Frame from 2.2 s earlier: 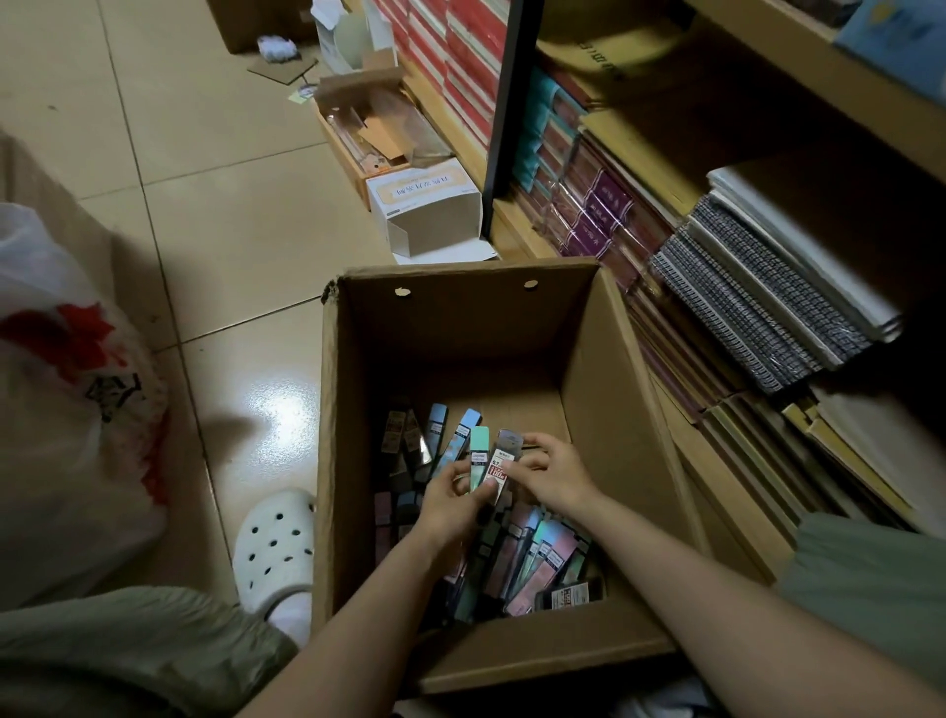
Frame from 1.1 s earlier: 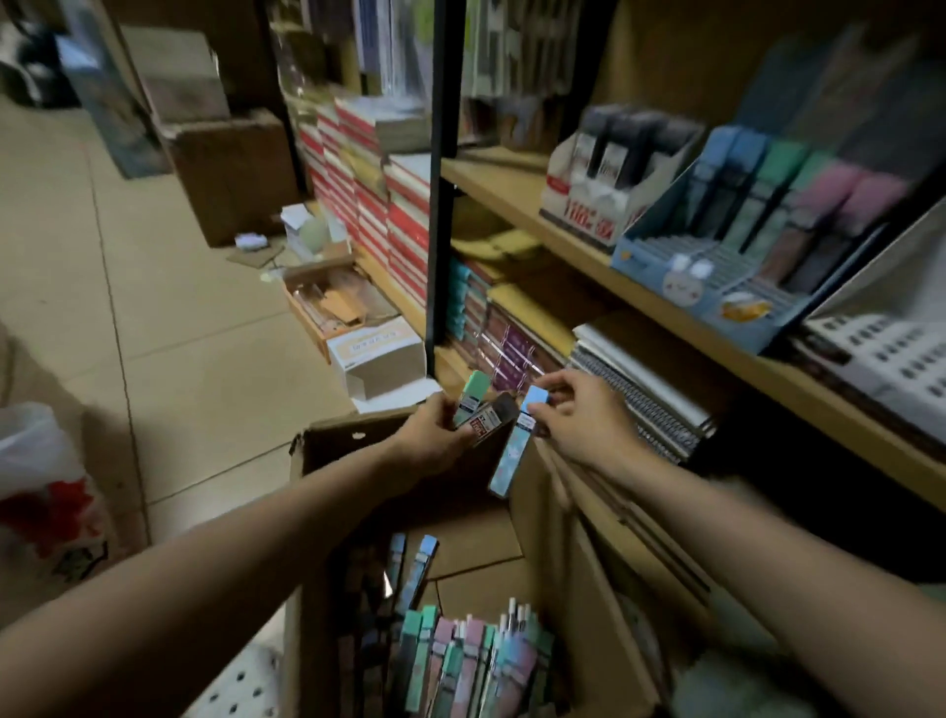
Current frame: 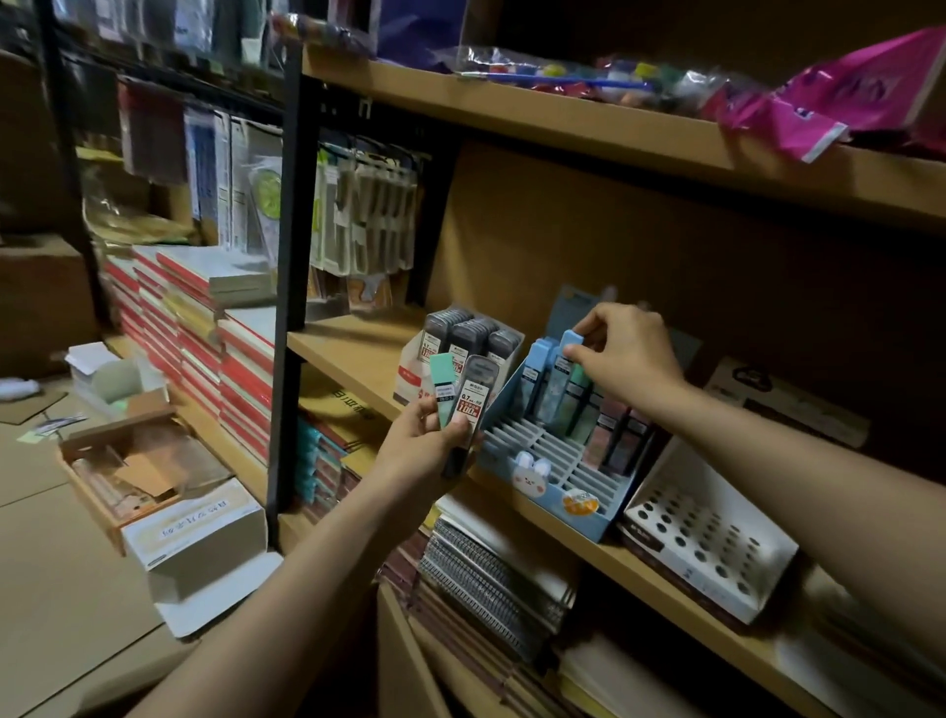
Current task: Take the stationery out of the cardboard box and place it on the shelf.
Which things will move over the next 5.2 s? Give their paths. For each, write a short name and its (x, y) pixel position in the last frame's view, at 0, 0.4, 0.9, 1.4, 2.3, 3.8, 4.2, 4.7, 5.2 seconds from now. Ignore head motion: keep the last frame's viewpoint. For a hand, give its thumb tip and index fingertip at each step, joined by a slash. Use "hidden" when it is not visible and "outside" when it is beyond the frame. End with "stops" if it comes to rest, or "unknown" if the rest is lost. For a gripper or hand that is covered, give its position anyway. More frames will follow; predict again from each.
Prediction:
dark gray pencil lead case with white label: (469, 407) (469, 410) (479, 413) (475, 398) (458, 350) stops
mint green pencil lead case: (445, 392) (443, 398) (453, 403) (439, 411) (405, 401) (584, 391) (569, 399) stops
left hand: (464, 420)/(463, 400) (466, 421)/(464, 404) (472, 430)/(469, 410) (453, 407)/(455, 398) (407, 397)/(414, 385) (528, 520)/(546, 452) (527, 518)/(547, 449) (521, 524)/(544, 454) outside
right hand: (565, 344)/(575, 337) (556, 355)/(568, 349) (556, 364)/(569, 347) (483, 370)/(492, 345) (459, 326)/(468, 315) (584, 361)/(598, 344) (565, 377)/(580, 363) (566, 362)/(585, 335) outside

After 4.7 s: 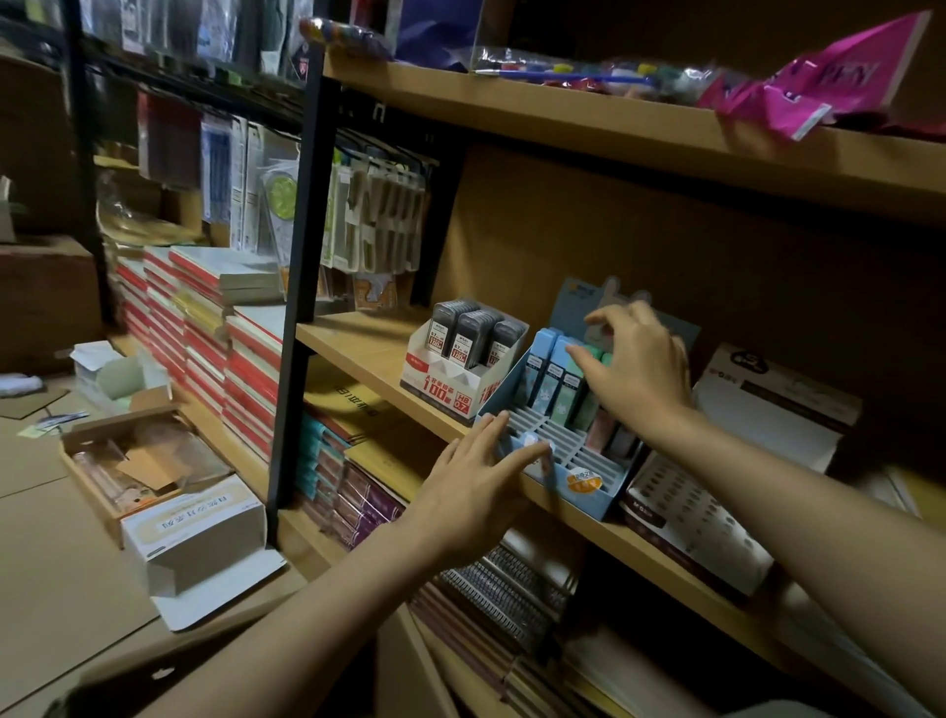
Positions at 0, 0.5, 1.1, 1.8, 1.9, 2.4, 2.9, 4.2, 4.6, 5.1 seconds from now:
dark gray pencil lead case with white label: hidden hidden outside outside outside outside outside (336, 613) (494, 505) (497, 409)
light blue pencil lead case: hidden hidden hidden outside outside outside outside (445, 621) (589, 503) (677, 395)
pink pencil lead case: hidden hidden hidden hidden hidden hidden hidden (420, 647) (547, 508) (536, 434)
left hand: (525, 500)/(548, 432) outside outside outside outside outside outside (339, 627)/(350, 606) (529, 549)/(533, 509) (539, 435)/(536, 437)
right hand: (570, 343)/(587, 319) outside outside outside outside (410, 687)/(397, 634) (388, 692)/(377, 647) (432, 597)/(431, 549) (556, 498)/(560, 455) (684, 365)/(671, 346)

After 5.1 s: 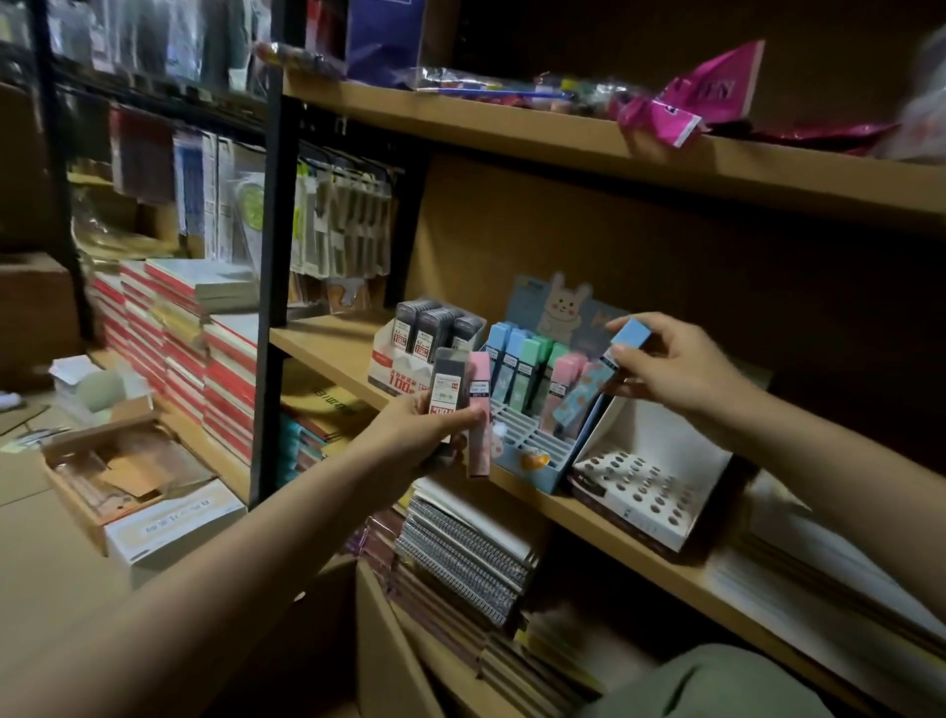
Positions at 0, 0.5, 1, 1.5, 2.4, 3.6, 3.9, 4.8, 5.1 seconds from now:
dark gray pencil lead case with white label: (446, 394) (390, 361) (401, 368) (441, 377) (462, 408) (474, 296) (458, 326) (471, 293) (436, 329)
light blue pencil lead case: (600, 373) (503, 354) (487, 364) stops
pink pencil lead case: (479, 413) (414, 379) (423, 390) (470, 399) (578, 401) (558, 405) stops
left hand: (483, 415)/(483, 418) (422, 376)/(418, 373) (432, 386)/(430, 383) (476, 396)/(476, 395) (466, 415)/(472, 405) (434, 402)/(424, 351) (434, 419)/(429, 366) (424, 375)/(409, 343) (428, 339)/(443, 342)
right hand: (611, 347)/(601, 332) (505, 338)/(514, 318) (487, 352)/(497, 329) (473, 363)/(473, 333) (583, 378)/(592, 364) (483, 271)/(492, 262) (460, 301)/(469, 281) (487, 273)/(487, 252) (468, 337)/(480, 329)

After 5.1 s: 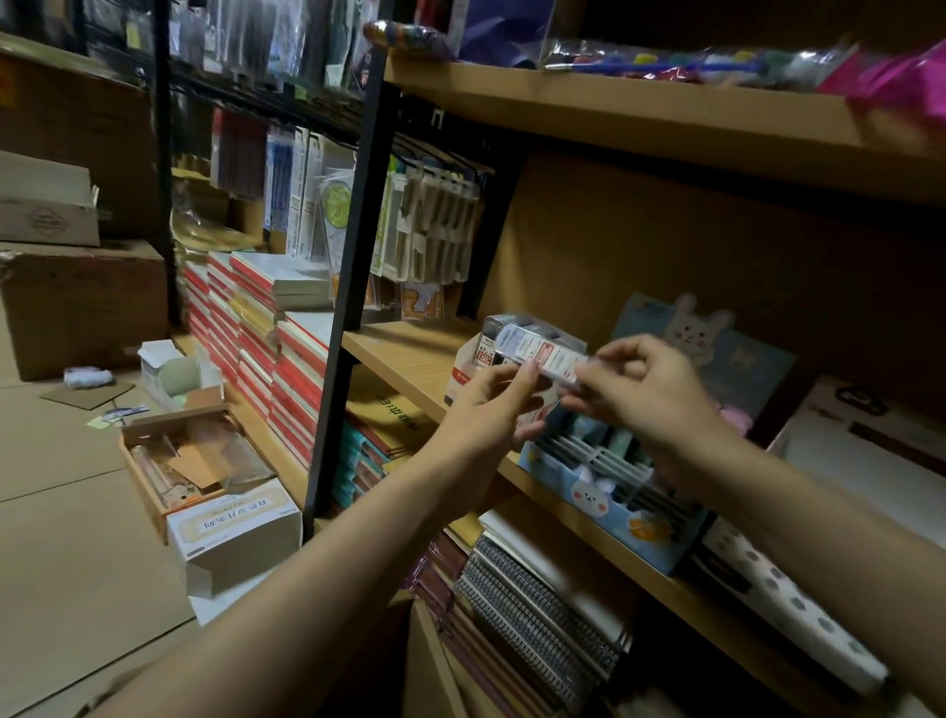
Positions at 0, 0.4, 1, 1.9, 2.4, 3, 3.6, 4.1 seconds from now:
dark gray pencil lead case with white label: (542, 355) (549, 395) (550, 360) (550, 373) (550, 373) hidden hidden hidden
left hand: (530, 366)/(544, 369) (537, 387)/(550, 380) (523, 433)/(517, 372) (535, 478)/(551, 399) (518, 535)/(536, 467) outside outside outside
right hand: (577, 366)/(592, 358) (546, 356)/(559, 333) (555, 327)/(565, 316) (621, 378)/(627, 358) (572, 420)/(569, 372) outside outside outside

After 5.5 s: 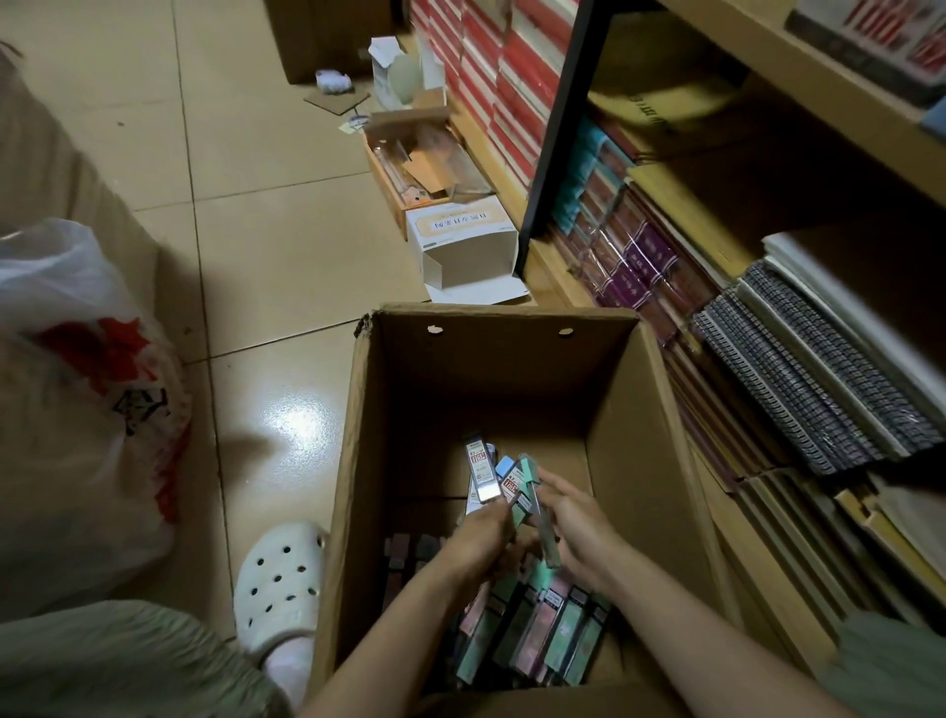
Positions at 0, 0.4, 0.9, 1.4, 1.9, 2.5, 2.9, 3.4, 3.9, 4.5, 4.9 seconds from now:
dark gray pencil lead case with white label: hidden hidden hidden (521, 477) (607, 387) outside outside outside outside outside outside
mint green pencil lead case: (538, 511) (550, 506) (503, 482) (482, 483) (559, 369) outside outside outside outside hidden outside
mint green pencil lead case: hidden (496, 485) (484, 479) (462, 482) (535, 360) outside outside outside outside outside outside
left hand: (507, 501)/(533, 520) (502, 500)/(509, 497) (496, 498)/(495, 482) (481, 493)/(478, 479) (551, 399)/(553, 370) (943, 45)/(934, 10) outside outside outside outside outside
right hand: (537, 492)/(525, 471) (545, 476)/(528, 489) (515, 457)/(511, 455) (507, 481)/(529, 463) (613, 378)/(627, 341) outside outside outside outside unknown

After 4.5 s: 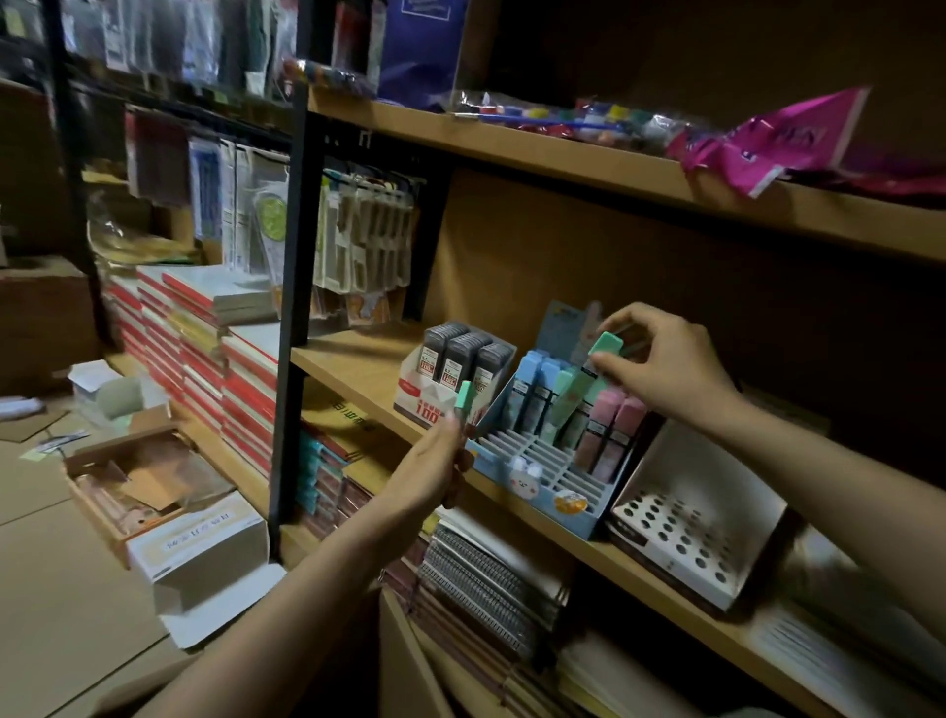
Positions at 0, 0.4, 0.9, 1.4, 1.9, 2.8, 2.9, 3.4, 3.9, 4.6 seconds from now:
mint green pencil lead case: (588, 382) (574, 406) (573, 409) (572, 420) (571, 423) (570, 429) (570, 429) (570, 429) (570, 429) hidden
mint green pencil lead case: (458, 420) (472, 433) (476, 434) (482, 438) (505, 434) (553, 408) (553, 409) (553, 414) (553, 414) hidden
left hand: (465, 412)/(483, 433) (477, 440)/(482, 429) (481, 452)/(481, 427) (484, 453)/(485, 426) (506, 455)/(509, 427) (517, 506)/(527, 441) (519, 508)/(526, 442) (514, 524)/(527, 447) (390, 685)/(389, 681) outside
right hand: (589, 357)/(597, 335) (573, 380)/(579, 357) (572, 384)/(579, 361) (577, 379)/(580, 374) (515, 396)/(520, 378) (547, 377)/(559, 363) (546, 379)/(559, 368) (547, 386)/(564, 352) (430, 690)/(423, 686) outside

